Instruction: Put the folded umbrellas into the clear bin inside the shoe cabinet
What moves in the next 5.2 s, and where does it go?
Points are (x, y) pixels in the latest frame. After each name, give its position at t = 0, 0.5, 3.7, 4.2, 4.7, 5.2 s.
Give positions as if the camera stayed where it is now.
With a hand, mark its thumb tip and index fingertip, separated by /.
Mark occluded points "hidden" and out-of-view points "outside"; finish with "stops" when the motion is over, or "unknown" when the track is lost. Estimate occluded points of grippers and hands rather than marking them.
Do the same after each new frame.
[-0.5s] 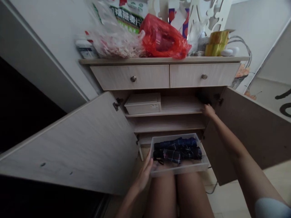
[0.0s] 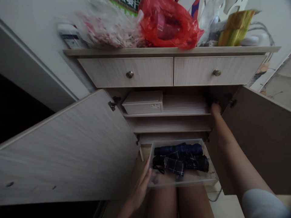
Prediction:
clear plastic bin: (182, 163) (182, 165) (212, 143) (208, 153) (207, 161) hidden
black plaid folded umbrella: (181, 163) (182, 171) hidden hidden hidden hidden
dark navy folded umbrella: (210, 100) hidden (214, 142) (208, 150) (210, 161) hidden
white drawer box shell: (144, 102) (144, 102) (145, 128) (145, 139) (162, 151) (171, 155)
left hand: (149, 167)/(150, 155) (151, 167)/(152, 153) (113, 138)/(119, 134) (110, 151)/(117, 144) (123, 160)/(129, 152) (136, 159)/(140, 151)

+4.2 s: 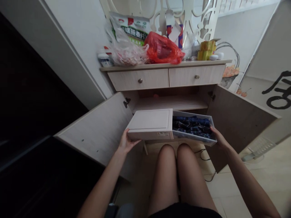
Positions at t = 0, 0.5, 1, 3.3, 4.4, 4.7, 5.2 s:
white drawer box shell: (151, 124) (163, 129) (168, 128) (168, 101) hidden hidden hidden
left wooden cabinet door: (104, 132) (104, 132) (104, 132) (121, 136) (149, 116) (149, 115) (148, 114)
right wooden cabinet door: (236, 126) (236, 126) (236, 126) (219, 126) (192, 113) stops
left hand: (129, 130)/(132, 127) (139, 134)/(141, 131) (146, 134)/(147, 132) (105, 153)/(101, 148) (166, 111)/(165, 112) (167, 108)/(166, 110) (167, 107)/(167, 108)
right hand: (209, 126)/(205, 123) (199, 127)/(194, 126) (191, 136)/(185, 125) (236, 141)/(237, 133) (175, 110)/(175, 110) (173, 107)/(174, 108) (173, 106)/(173, 106)

